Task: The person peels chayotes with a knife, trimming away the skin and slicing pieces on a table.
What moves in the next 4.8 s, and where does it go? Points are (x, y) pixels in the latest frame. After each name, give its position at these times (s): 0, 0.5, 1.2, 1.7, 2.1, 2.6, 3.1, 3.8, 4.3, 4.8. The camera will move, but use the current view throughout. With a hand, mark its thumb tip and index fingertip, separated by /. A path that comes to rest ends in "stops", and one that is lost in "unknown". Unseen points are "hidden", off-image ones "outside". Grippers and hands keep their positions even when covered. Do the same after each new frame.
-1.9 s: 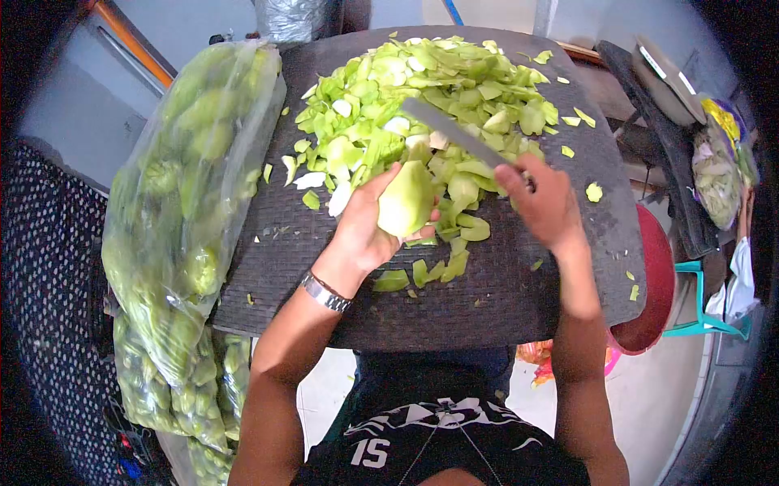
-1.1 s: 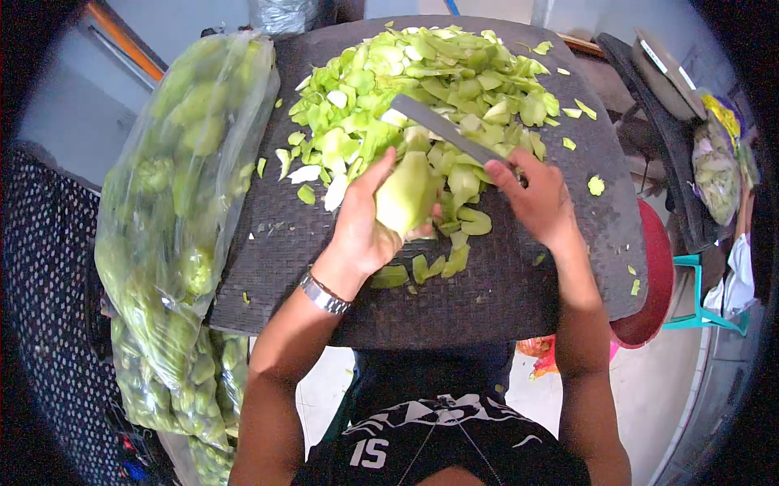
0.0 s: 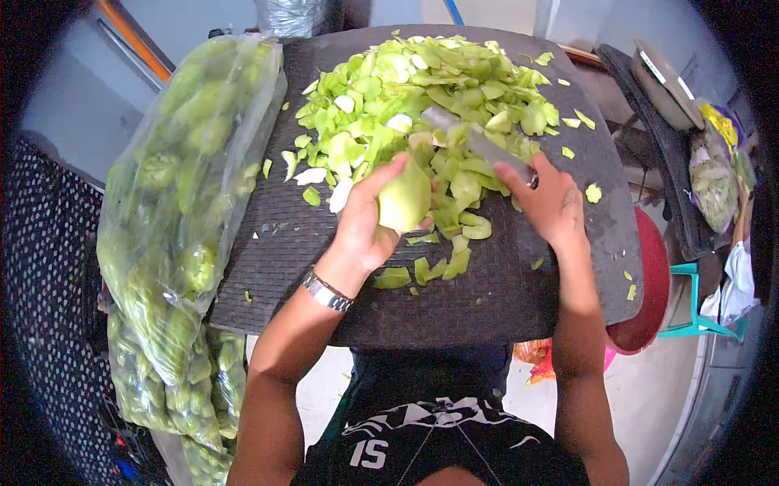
large steel knife with black handle: (487, 147) (464, 162) (462, 147) (390, 168) (384, 181) (376, 215) (375, 244) (435, 258) (448, 258) (441, 261)
peeled pale green chayote: (404, 197) (403, 197) (385, 163) (377, 188) (382, 204) (378, 225) (378, 245) (423, 258) (435, 264) (430, 271)
left hand: (401, 160)/(420, 163) (425, 189)/(393, 132) (357, 134)/(392, 135) (331, 139)/(380, 149) (325, 163)/(382, 169) (313, 187)/(383, 188) (304, 215)/(392, 198) (393, 206)/(375, 179) (484, 193)/(458, 191) (468, 197)/(431, 216)
right hand: (502, 169)/(532, 179) (480, 190)/(523, 167) (489, 178)/(475, 202) (420, 221)/(409, 227) (418, 250)/(413, 237) (413, 278)/(413, 253) (414, 305)/(416, 260) (453, 290)/(462, 285) (459, 282)/(470, 278) (458, 290)/(468, 276)

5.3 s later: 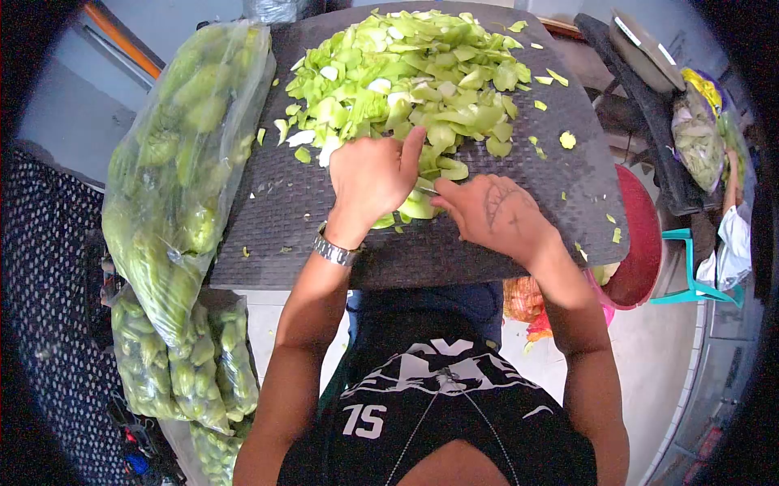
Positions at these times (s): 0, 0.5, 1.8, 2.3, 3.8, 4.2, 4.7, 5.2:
large steel knife with black handle: (425, 190) (426, 192) (425, 193) (409, 151) (440, 93) (441, 94) (441, 88) (419, 90)
peeled pale green chayote: (416, 203) (420, 204) (422, 201) (408, 182) (411, 140) (387, 121) (368, 106) (387, 118)
peeled chayote half: hidden hidden hidden hidden hidden (418, 148) (395, 216) (395, 216)
left hand: (421, 135)/(393, 165) (418, 136)/(398, 166) (424, 169)/(419, 166) (339, 138)/(332, 133) (431, 141)/(422, 121) (406, 113)/(409, 105) (377, 108)/(378, 91) (401, 121)/(398, 104)
right hand: (441, 204)/(456, 198) (445, 204)/(457, 197) (436, 210)/(458, 195) (438, 176)/(461, 167) (422, 126)/(427, 141) (434, 132)/(432, 140) (427, 127)/(440, 141) (425, 122)/(458, 117)

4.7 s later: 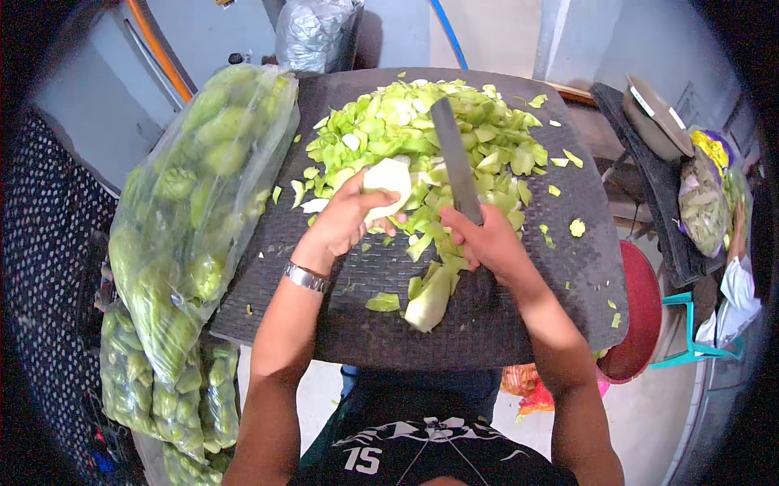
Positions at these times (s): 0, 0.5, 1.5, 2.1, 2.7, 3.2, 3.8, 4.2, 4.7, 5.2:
large steel knife with black handle: (460, 177) (439, 180) (439, 189) (414, 228) (412, 230) (416, 234) (425, 216) (429, 209) (444, 195) (449, 195)
peeled pale green chayote: (387, 187) (405, 204) (372, 190) (346, 185) (351, 190) (358, 196) (349, 187) (352, 191) (355, 181) (349, 175)
left hand: (396, 194)/(398, 174) (418, 213)/(417, 191) (345, 160)/(383, 165) (326, 157)/(357, 156) (338, 160)/(368, 162) (354, 161)/(385, 178) (321, 162)/(357, 160) (343, 163)/(357, 161) (379, 180)/(373, 172) (365, 176)/(348, 167)
right hand: (442, 218)/(454, 230) (442, 216)/(474, 211) (445, 214)/(438, 235) (433, 244)/(443, 259) (431, 247)/(435, 259) (434, 247)/(439, 263) (444, 222)/(432, 254) (449, 225)/(469, 222) (458, 224)/(468, 232) (470, 222)/(482, 238)

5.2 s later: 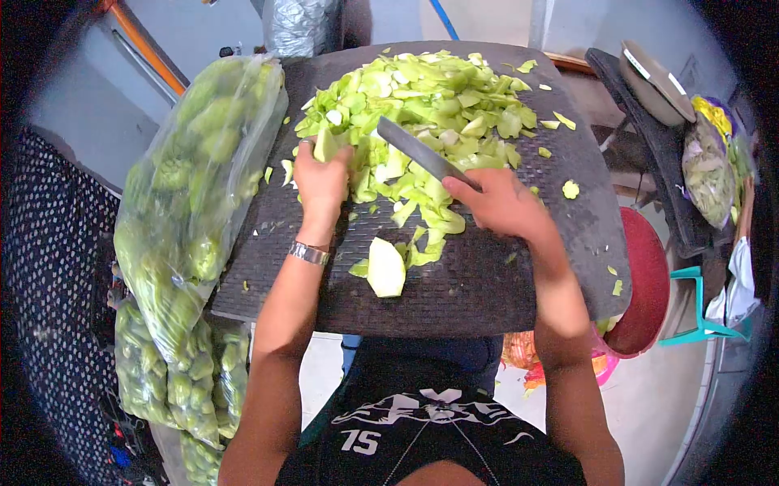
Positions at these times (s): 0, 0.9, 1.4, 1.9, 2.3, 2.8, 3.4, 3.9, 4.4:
large steel knife with black handle: (426, 158) (435, 141) (440, 132) (451, 121) (392, 167) (366, 207) (364, 217) (365, 178) (441, 132)
peeled pale green chayote: (325, 146) (654, 303) hidden hidden hidden hidden hidden hidden hidden
peeled chayote half: (386, 267) (386, 267) (411, 264) (379, 177) (345, 157) (369, 174) (385, 187) (389, 195) (393, 192)
left hand: (345, 148)/(329, 141) (494, 161)/(479, 152) (423, 277)/(388, 254) (375, 175)/(397, 152) (320, 128)/(351, 127) (349, 149)/(373, 150) (358, 168)/(375, 163) (357, 171)/(368, 162) (371, 160)/(388, 156)
right hand: (447, 183)/(464, 200) (448, 181)/(462, 168) (450, 161)/(479, 166) (461, 150)/(465, 171) (416, 197)/(413, 178) (376, 240)/(415, 171) (383, 240)/(413, 169) (389, 208)/(412, 177) (466, 138)/(439, 173)

